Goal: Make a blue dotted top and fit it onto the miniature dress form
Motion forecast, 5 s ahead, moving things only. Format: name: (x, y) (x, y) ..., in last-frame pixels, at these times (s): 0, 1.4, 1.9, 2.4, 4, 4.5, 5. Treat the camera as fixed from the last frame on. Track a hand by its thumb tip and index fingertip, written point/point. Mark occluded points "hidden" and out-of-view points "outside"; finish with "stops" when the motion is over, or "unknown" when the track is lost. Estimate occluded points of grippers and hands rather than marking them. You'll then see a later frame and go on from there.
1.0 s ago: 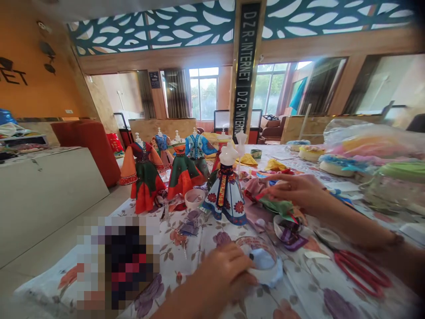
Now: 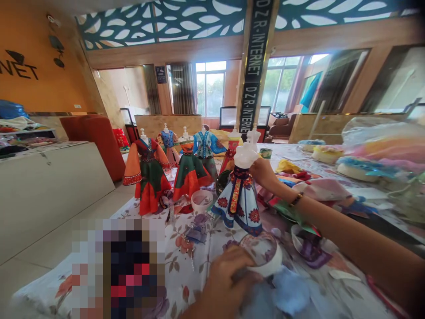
white tape roll: (260, 254) (252, 241) (271, 226) (278, 232) (278, 232) (268, 243) (256, 257)
blue dotted fabric piece: (282, 292) (282, 292) (282, 292) (281, 289) (270, 277) (279, 292) (288, 303)
left hand: (265, 274)/(264, 279) (262, 277)/(270, 268) (237, 265)/(239, 252) (250, 269)/(244, 265) outside/(285, 298) (261, 291)/(267, 287) (257, 273)/(264, 264)

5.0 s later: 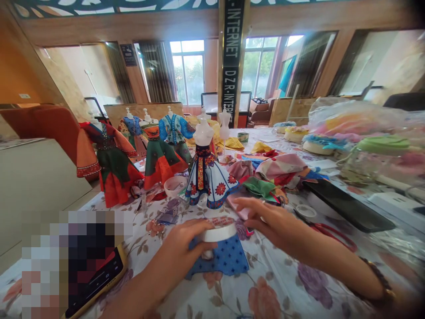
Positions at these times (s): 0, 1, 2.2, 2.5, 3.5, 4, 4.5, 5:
white tape roll: (216, 229) (215, 232) (222, 224) (226, 232) (225, 222) (228, 223) (230, 223) (239, 228)
left hand: (214, 242)/(221, 234) (222, 259)/(226, 259) (223, 242)/(233, 233) (220, 246)/(237, 240) (215, 234)/(213, 236) (212, 233)/(210, 230) (211, 230)/(210, 236) (220, 246)/(219, 239)
right hand: (249, 216)/(236, 202) (233, 229)/(227, 222) (227, 240)/(232, 249) (237, 230)/(232, 222) (232, 233)/(232, 242) (231, 242)/(227, 248) (230, 244)/(228, 245) (243, 250)/(240, 254)

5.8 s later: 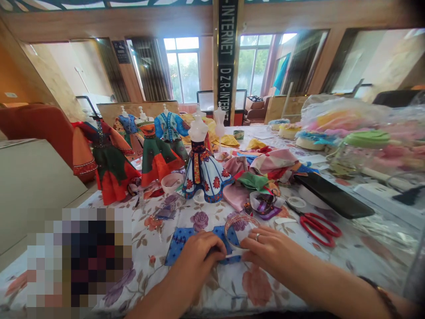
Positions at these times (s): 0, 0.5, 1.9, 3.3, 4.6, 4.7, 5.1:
white tape roll: (241, 233) (244, 234) (245, 232) (274, 187) (305, 170) (304, 171) (296, 172)
red-handled scissors: (314, 224) (314, 224) (314, 224) (314, 224) (325, 231) (326, 232) (267, 226)
left hand: (222, 252)/(228, 260) (218, 258)/(227, 255) (218, 254)/(222, 258) (226, 234)/(223, 236) unknown
right hand: (247, 256)/(245, 259) (246, 254)/(244, 253) (252, 253)/(242, 255) (278, 193)/(270, 191) (308, 177)/(296, 176) (307, 177)/(295, 177) (298, 180)/(290, 177)

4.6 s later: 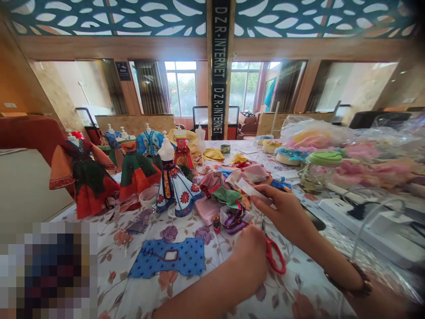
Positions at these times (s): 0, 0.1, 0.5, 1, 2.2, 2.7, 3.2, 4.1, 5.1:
white tape roll: (253, 191) (252, 192) (248, 192) (230, 209) (210, 212) (210, 220) stops
red-handled scissors: (264, 248) (266, 248) (217, 243) (180, 254) (185, 246) (182, 250) (182, 250) (182, 250) (187, 249)
right hand: (253, 197)/(248, 195) (252, 197)/(247, 196) (248, 199)/(246, 196) (230, 218)/(231, 214) (206, 219)/(209, 215) (207, 228)/(210, 223) (205, 230)/(207, 227) (205, 230)/(205, 226) (206, 231)/(203, 228)

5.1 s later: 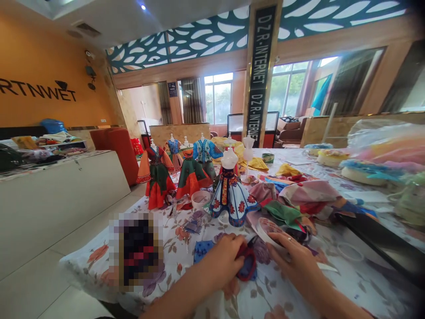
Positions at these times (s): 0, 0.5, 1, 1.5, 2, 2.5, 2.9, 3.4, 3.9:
white tape roll: (271, 233) (271, 233) (277, 227) (277, 226) (273, 230) (272, 229) (272, 228) (276, 234) (276, 232)
red-handled scissors: (247, 257) (251, 256) (251, 251) (244, 234) (249, 226) (254, 230) (260, 232) (267, 228) (258, 227)
left hand: (242, 258)/(250, 253) (246, 268)/(251, 250) (252, 258)/(249, 245) (261, 232)/(242, 218) (265, 224)/(244, 211) (270, 228)/(250, 212) (274, 233)/(258, 218) (274, 235)/(269, 219) (260, 233)/(261, 214)
right hand: (269, 244)/(263, 239) (269, 245)/(263, 239) (276, 238)/(272, 234) (278, 235)/(272, 231) (276, 241)/(271, 237) (275, 241)/(270, 238) (274, 238)/(270, 231) (277, 234)/(275, 229) (277, 232)/(277, 229)

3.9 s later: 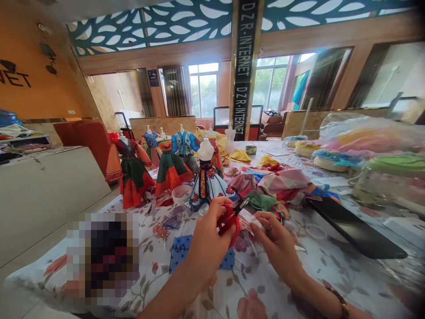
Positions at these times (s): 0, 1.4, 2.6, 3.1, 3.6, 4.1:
red-handled scissors: (232, 220) (234, 243) (240, 241) (237, 240) stops
left hand: (234, 226)/(234, 207) (242, 258)/(235, 237) (245, 252)/(241, 235) (240, 246)/(239, 236) (239, 244)/(240, 235) (240, 241)/(240, 233)
right hand: (251, 223)/(252, 220) (259, 218)/(261, 216) stops

